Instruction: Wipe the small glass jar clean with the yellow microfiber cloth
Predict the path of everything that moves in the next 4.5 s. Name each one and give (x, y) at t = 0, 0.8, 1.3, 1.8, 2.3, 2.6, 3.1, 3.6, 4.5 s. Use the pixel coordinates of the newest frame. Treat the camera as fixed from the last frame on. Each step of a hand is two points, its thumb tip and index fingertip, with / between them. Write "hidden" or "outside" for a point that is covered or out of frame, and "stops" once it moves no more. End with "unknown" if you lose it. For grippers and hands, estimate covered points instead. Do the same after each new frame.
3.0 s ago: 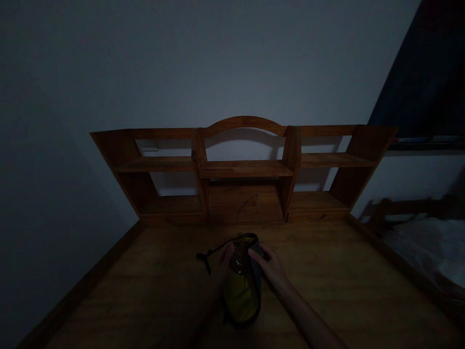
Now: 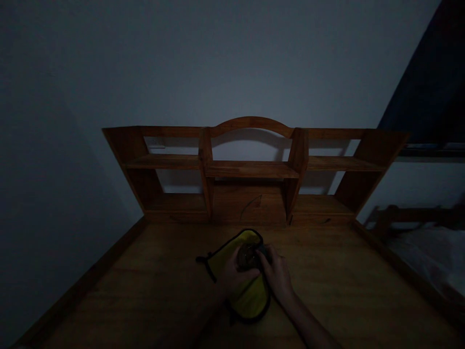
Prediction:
small glass jar: hidden (247, 250) (245, 251) (245, 253) (244, 253) (250, 255) (247, 254) (244, 253) (246, 263)

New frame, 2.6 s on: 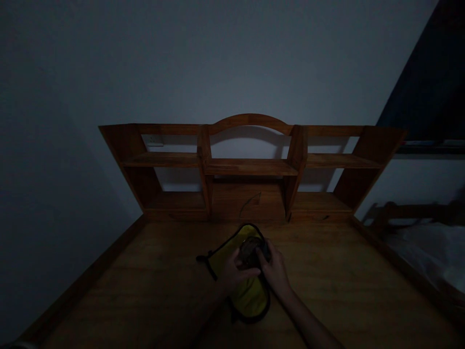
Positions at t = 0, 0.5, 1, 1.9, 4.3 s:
left hand: (258, 272)/(251, 248) (252, 261)/(248, 247) (247, 256)/(242, 242) (240, 248)/(243, 254) (242, 247)/(245, 254)
right hand: (258, 248)/(257, 243) (262, 249)/(258, 250) (257, 252)/(254, 243) (260, 254)/(255, 248) (255, 252)/(249, 251)

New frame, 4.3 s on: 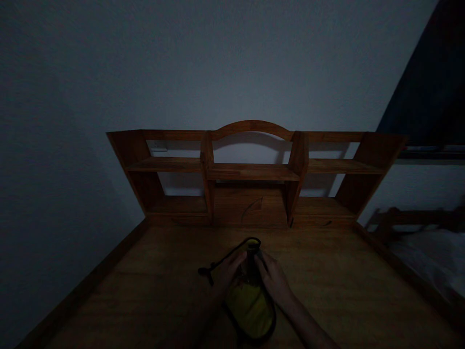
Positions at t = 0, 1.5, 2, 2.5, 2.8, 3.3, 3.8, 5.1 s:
left hand: (245, 252)/(247, 260) (244, 251)/(243, 248) (254, 262)/(251, 249) (243, 251)/(245, 258) (249, 258)/(248, 258) (248, 257)/(248, 264) (244, 253)/(246, 255) (251, 262)/(248, 258)
right hand: (258, 258)/(251, 257) (260, 253)/(254, 247) (264, 256)/(260, 253) (259, 257)/(256, 257) (260, 262)/(253, 251) (259, 262)/(254, 260) (257, 258)/(253, 250) (259, 262)/(254, 249)

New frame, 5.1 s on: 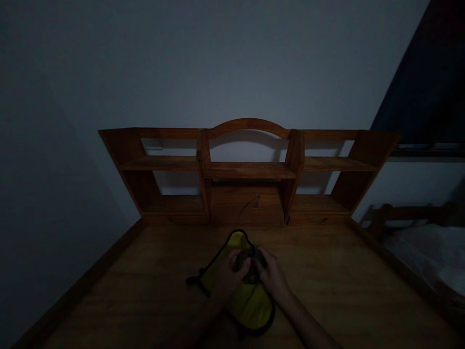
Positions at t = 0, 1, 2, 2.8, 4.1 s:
small glass jar: (248, 268) (247, 268) (248, 269) (243, 259) hidden
left hand: (248, 259)/(246, 256) (247, 258)/(245, 257) (247, 258)/(246, 257) (234, 247)/(238, 258) unknown

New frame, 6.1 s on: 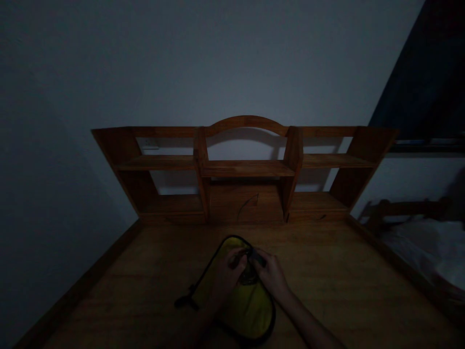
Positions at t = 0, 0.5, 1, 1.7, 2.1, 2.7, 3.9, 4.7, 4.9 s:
left hand: (244, 257)/(245, 251) (244, 255)/(245, 251) (238, 250)/(239, 249) (237, 250)/(239, 248) (245, 260)/(244, 250) (239, 251)/(241, 248) unknown

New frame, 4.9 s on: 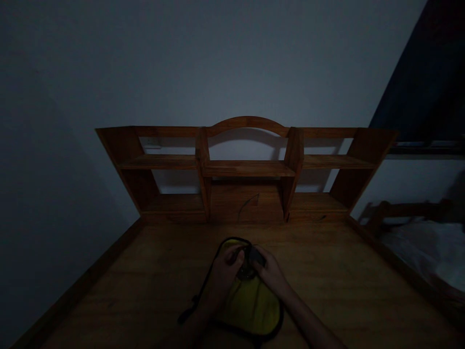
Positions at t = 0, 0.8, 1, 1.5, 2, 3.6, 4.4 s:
small glass jar: (244, 264) (247, 266) (246, 262) (245, 252) (245, 249) hidden (251, 255)
yellow microfiber cloth: (245, 295) (245, 296) (246, 295) (247, 284) (246, 278) (245, 283) (247, 282)
left hand: (242, 252)/(243, 248) (242, 252)/(244, 250) (239, 248)/(241, 248) (233, 245)/(234, 243) (244, 250)/(237, 241) unknown
right hand: (253, 260)/(246, 249) (255, 255)/(248, 251) (256, 249)/(251, 249) (260, 245)/(252, 240) (259, 246)/(256, 238) (258, 259)/(246, 246) (262, 247)/(260, 248)

